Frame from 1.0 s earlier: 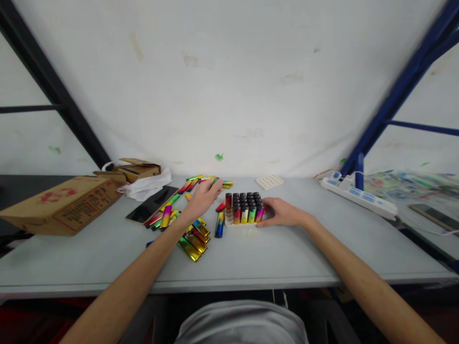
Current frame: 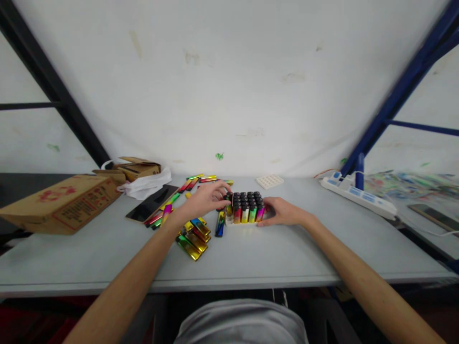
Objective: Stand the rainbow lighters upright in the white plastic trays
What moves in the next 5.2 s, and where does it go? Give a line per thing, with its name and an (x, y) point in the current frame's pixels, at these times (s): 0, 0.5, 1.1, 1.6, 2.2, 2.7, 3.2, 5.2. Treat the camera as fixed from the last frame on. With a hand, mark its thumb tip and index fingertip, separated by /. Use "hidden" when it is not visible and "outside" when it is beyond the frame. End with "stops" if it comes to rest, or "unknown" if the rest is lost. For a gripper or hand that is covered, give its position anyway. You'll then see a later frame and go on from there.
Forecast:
blue-gold rainbow lighter: (220, 224) (220, 224) (219, 216) (212, 184) (209, 180) (210, 184) (211, 184) (229, 206)
magenta-gold rainbow lighter: (167, 214) (167, 214) (167, 214) (167, 214) (167, 214) (167, 214) (167, 214) (195, 183)
left hand: (231, 204)/(230, 196) (232, 207)/(226, 198) (222, 226)/(222, 213) (224, 186)/(223, 185) (221, 176)/(213, 190) (220, 181)/(213, 192) (224, 183)/(217, 185) (203, 179)/(196, 185)

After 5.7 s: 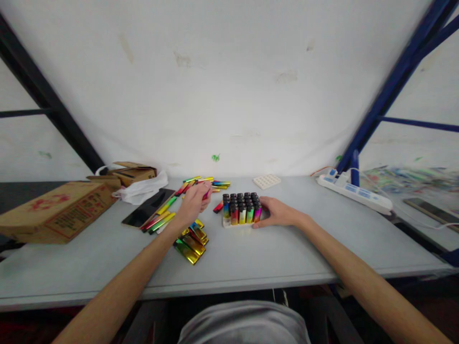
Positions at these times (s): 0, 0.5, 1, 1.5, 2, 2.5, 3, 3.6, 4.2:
magenta-gold rainbow lighter: (206, 194) (204, 195) (219, 201) (226, 212) stops
blue-gold rainbow lighter: (197, 223) (197, 223) (197, 223) (197, 223) (197, 223) (197, 223) (197, 223) (197, 223) (198, 209)
left hand: (212, 183)/(207, 197) (211, 185)/(204, 198) (226, 203)/(226, 201) (228, 211)/(223, 205) (228, 210)/(224, 205) (229, 214)/(224, 210) (206, 201)/(206, 200) (188, 205)/(188, 204) (203, 216)/(202, 209)

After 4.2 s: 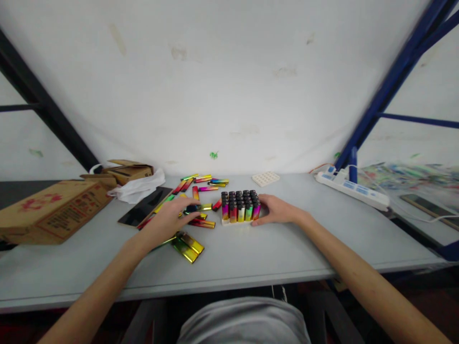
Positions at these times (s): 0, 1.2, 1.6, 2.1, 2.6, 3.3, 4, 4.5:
white plastic tray of lighters: (240, 215) (240, 215) (240, 215) (240, 215) (240, 215) (240, 215) (276, 200) (286, 191)
blue-gold rainbow lighter: (196, 207) (208, 192) (205, 196) (209, 196) (224, 212) (226, 214) (262, 197) (274, 188)
left hand: (202, 214)/(201, 207) (218, 190)/(207, 205) (211, 188)/(206, 202) (216, 187)/(216, 194) (228, 210)/(228, 205) (229, 215)/(228, 209) (220, 203)/(219, 204) (223, 206)/(222, 206)
right hand: (253, 228)/(250, 207) (254, 227)/(250, 207) (254, 227)/(250, 208) (254, 227)/(250, 207) (253, 227)/(249, 206) (253, 227)/(250, 207) (281, 212)/(276, 196) (293, 200)/(291, 187)

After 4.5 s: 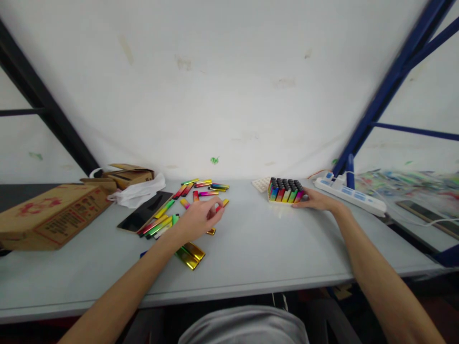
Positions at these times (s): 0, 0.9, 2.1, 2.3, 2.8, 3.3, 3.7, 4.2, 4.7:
white plastic slotted tray: (263, 184) (255, 186) (244, 215) (238, 214) (233, 213) (233, 215) stops
red-gold rainbow lighter: (222, 205) (222, 205) (222, 205) (217, 203) (206, 196) (208, 200) (207, 200) (224, 201) (240, 197)
left hand: (224, 211)/(223, 211) (222, 209)/(220, 211) (222, 210)/(216, 209) (216, 205)/(215, 204) (209, 183)/(208, 189) (212, 187)/(210, 205) (212, 191)/(209, 205) (226, 194)/(226, 199) (243, 195)/(243, 192)
right hand: (293, 205)/(290, 193) (246, 192)/(246, 192) (251, 232)/(248, 210) (249, 227)/(239, 205) (244, 225)/(240, 199) (246, 229)/(240, 200) (248, 229)/(243, 199) (245, 227)/(241, 196) (242, 228)/(243, 190)

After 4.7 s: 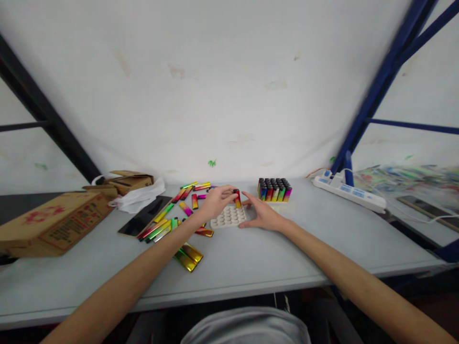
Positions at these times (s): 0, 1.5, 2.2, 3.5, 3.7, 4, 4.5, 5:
green-gold rainbow lighter: hidden (195, 220) (217, 190) (210, 202) (213, 203) (232, 205) (238, 203) (238, 203)
left hand: (240, 197)/(240, 194) (195, 223)/(197, 220) (220, 187)/(220, 190) (213, 193)/(212, 207) (218, 193)/(217, 200) (231, 202)/(231, 199) (238, 204)/(239, 202) (233, 205)/(232, 205)
right hand: (241, 229)/(240, 191) (242, 229)/(241, 210) stops

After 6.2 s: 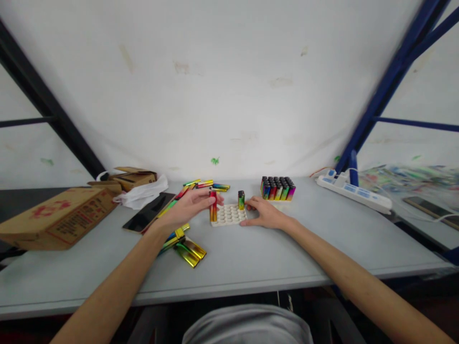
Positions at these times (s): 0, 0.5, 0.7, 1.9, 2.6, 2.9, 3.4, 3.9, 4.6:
red-gold rainbow lighter: (213, 205) (212, 202) (214, 203) (240, 205) stops
magenta-gold rainbow lighter: (189, 204) (189, 204) (189, 204) (189, 204) (189, 204) (191, 205) (199, 196) (211, 192) (211, 195)
left hand: (217, 200)/(217, 202) (217, 192)/(213, 208) (218, 197)/(213, 209) (237, 206)/(241, 201) (228, 204)/(228, 202) (195, 200)/(194, 202) (197, 198)/(197, 190) (218, 194)/(215, 191) (220, 191)/(219, 200)

